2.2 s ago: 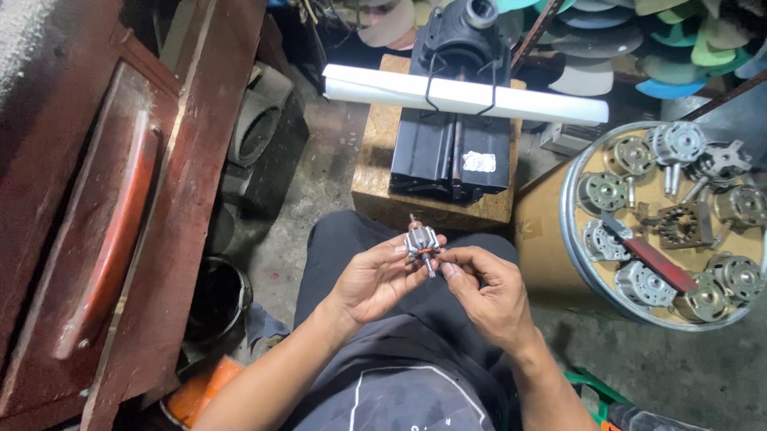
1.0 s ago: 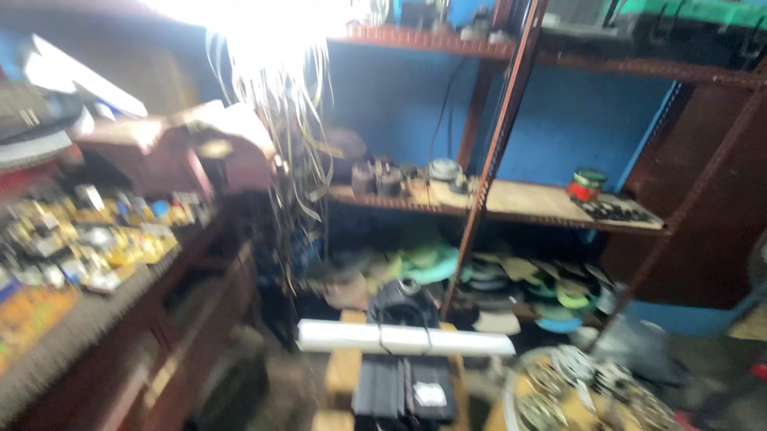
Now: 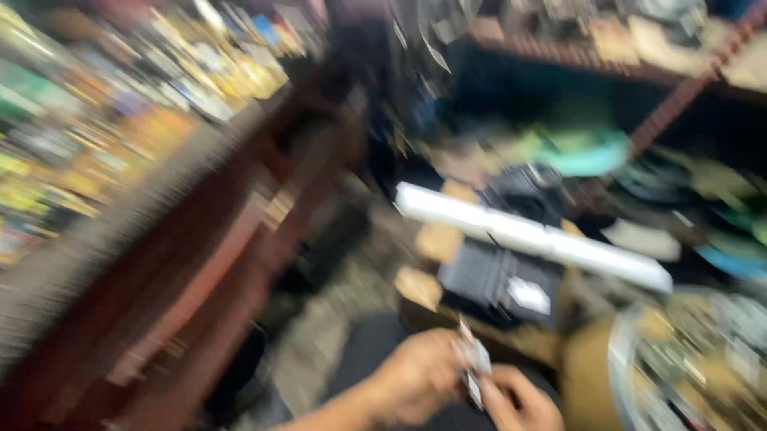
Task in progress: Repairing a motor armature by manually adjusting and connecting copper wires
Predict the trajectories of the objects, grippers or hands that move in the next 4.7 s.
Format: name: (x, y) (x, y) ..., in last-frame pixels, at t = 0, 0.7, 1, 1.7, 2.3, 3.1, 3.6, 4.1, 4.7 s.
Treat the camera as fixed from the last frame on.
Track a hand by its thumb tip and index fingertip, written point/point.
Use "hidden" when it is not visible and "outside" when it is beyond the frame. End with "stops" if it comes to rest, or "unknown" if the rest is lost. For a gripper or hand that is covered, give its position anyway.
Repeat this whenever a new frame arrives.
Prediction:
small motor armature with copper windings: (473, 359) (432, 249) (433, 253) (441, 273) (440, 304) (444, 317) (452, 329) (455, 341) (452, 340)
left hand: (452, 362)/(454, 359) (425, 251)/(432, 236) (430, 256)/(432, 248) (444, 273)/(441, 264) (449, 313)/(446, 285) (446, 333)/(449, 290) (446, 346)/(458, 302) (448, 359)/(466, 318) (442, 358)/(461, 312)
right hand: (472, 366)/(464, 362) (456, 283)/(450, 279) (455, 275)/(447, 275) (460, 268)/(457, 266) (458, 291)/(458, 288) (465, 311)/(467, 311) (478, 323)/(485, 327) (481, 323)/(490, 328) (482, 316)/(490, 321)

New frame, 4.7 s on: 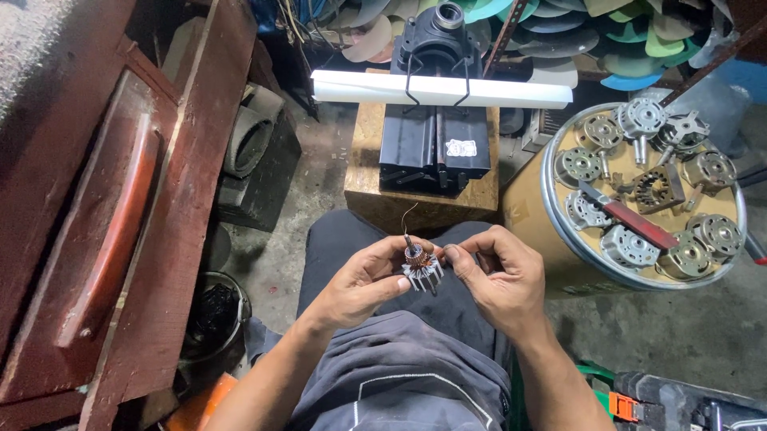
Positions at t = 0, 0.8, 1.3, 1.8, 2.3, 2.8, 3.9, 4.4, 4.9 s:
small motor armature with copper windings: (421, 267) (419, 269) (410, 261) (409, 242) (409, 238) (411, 224) (411, 229) (415, 233) (415, 233)
left hand: (411, 282)/(429, 242) (412, 286)/(429, 248) (398, 275)/(421, 232) (394, 258)/(421, 225) (392, 250)/(419, 222) (398, 232)/(415, 208) (411, 225)/(411, 223) (420, 231)/(417, 223) (423, 245)/(417, 211)
right hand: (449, 248)/(457, 254) (446, 252)/(455, 259) (441, 258)/(447, 264) (435, 263)/(432, 255) (436, 269)/(428, 261) (439, 256)/(430, 251) (431, 226)/(426, 226) (433, 219)/(430, 220) (434, 215)/(435, 216)

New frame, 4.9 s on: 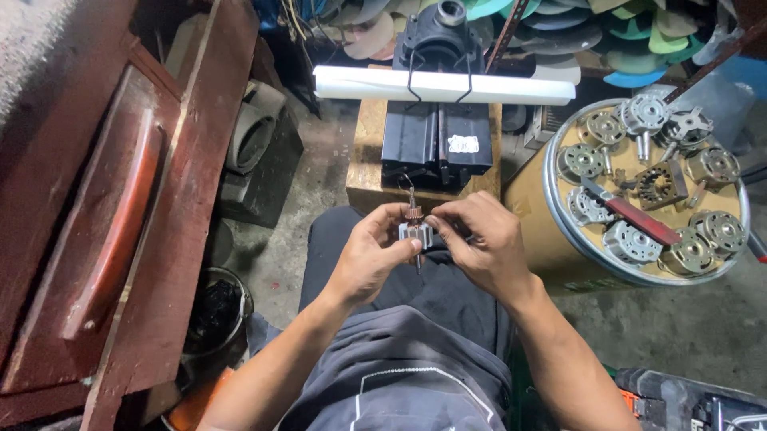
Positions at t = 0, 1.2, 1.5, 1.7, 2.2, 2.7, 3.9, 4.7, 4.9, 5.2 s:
small motor armature with copper windings: (415, 233) (416, 231) (416, 228) (416, 228) (416, 233) (415, 236) (412, 244) (411, 246) (406, 240) (402, 224)
left hand: (422, 245)/(416, 212) (417, 245)/(420, 206) (415, 244)/(416, 202) (414, 244)/(417, 203) (410, 250)/(420, 211) (408, 253)/(419, 216) (405, 261)/(416, 227) (403, 262)/(415, 227) (392, 253)/(411, 213) (385, 239)/(410, 205)
right hand: (433, 215)/(434, 215) (434, 215)/(441, 219) (435, 212)/(442, 216) (435, 212)/(442, 217) (435, 215)/(443, 220) (434, 218)/(442, 222) (440, 226)/(446, 230) (438, 228)/(443, 230) (438, 233)/(440, 232) (427, 236)/(425, 231)

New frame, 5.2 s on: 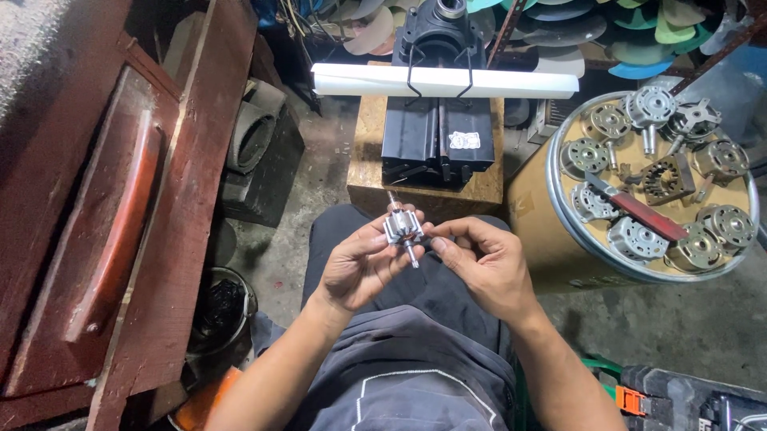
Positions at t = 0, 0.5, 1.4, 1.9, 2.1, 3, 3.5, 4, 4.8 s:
small motor armature with copper windings: (403, 226) (408, 222) (408, 237) (412, 241) (411, 243) (414, 240) (416, 231) (415, 238) (410, 241)
left hand: (386, 242)/(411, 206) (392, 237)/(416, 209) (406, 228)/(411, 225) (412, 233)/(412, 232) (412, 233)/(412, 233) (422, 253)/(419, 219) (413, 248)/(414, 211) (411, 252)/(419, 219) (400, 255)/(410, 217)
right hand: (428, 238)/(426, 233) (432, 250)/(425, 243) (428, 231)/(423, 230) (432, 225)/(430, 224) (432, 224)/(430, 224) (429, 218)/(433, 222) (434, 213)/(440, 220) (434, 216)/(444, 223) (434, 226)/(439, 232)

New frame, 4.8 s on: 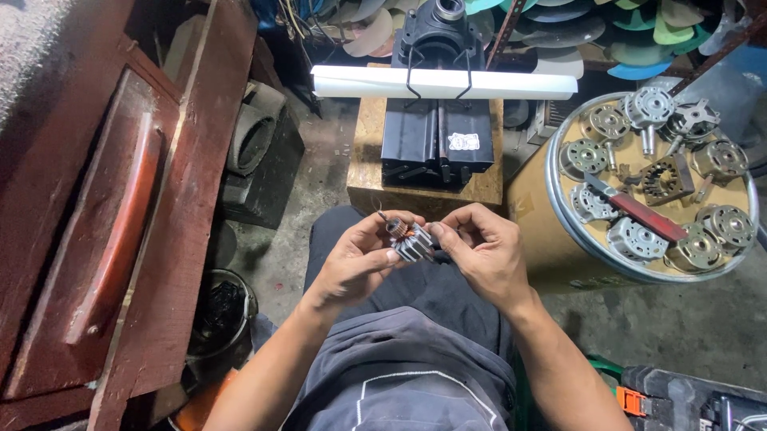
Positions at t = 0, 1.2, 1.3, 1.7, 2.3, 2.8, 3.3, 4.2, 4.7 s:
small motor armature with copper windings: (410, 242) (407, 223) (406, 224) (404, 236) (409, 242) (413, 246) (411, 253) stops
left hand: (400, 256)/(410, 218) (391, 225)/(406, 211) (393, 223)/(405, 215) (404, 228)/(405, 228) (415, 239)/(412, 232) (414, 260)/(415, 224) (406, 269)/(417, 233) (404, 273)/(416, 241) (401, 272)/(414, 238)
right hand: (433, 227)/(439, 233) (429, 239)/(421, 238) (426, 240)/(420, 239) (423, 235)/(420, 236) (426, 225)/(425, 225) (431, 225)/(439, 230) (436, 229)/(453, 237) stops

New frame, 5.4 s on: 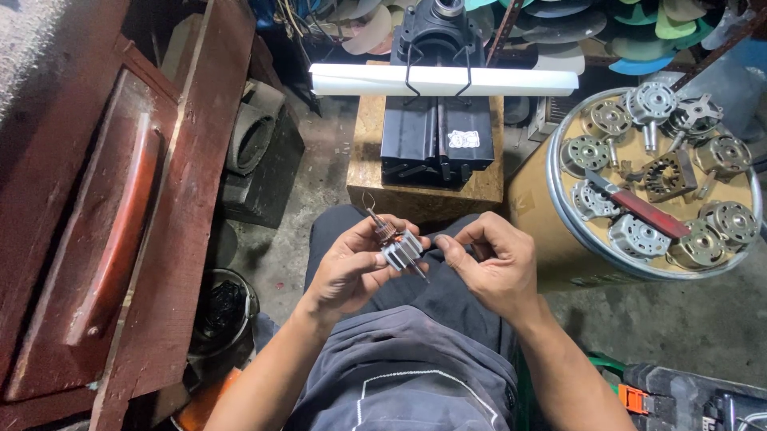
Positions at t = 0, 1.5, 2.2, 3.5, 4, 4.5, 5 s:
small motor armature with copper windings: (401, 249) (404, 232) (407, 242) (412, 249) (409, 253) (406, 252) (398, 232)
left hand: (389, 262)/(404, 225) (389, 232)/(401, 218) (407, 236)/(407, 232) (409, 267)/(414, 225) (402, 267)/(414, 227) (397, 268)/(413, 228) (383, 246)/(406, 208)
right hand: (439, 236)/(454, 248) (425, 249)/(416, 247) (426, 233)/(423, 230) (432, 227)/(434, 228) (436, 228)/(440, 223) (436, 236)/(437, 230) (431, 249)/(424, 242)

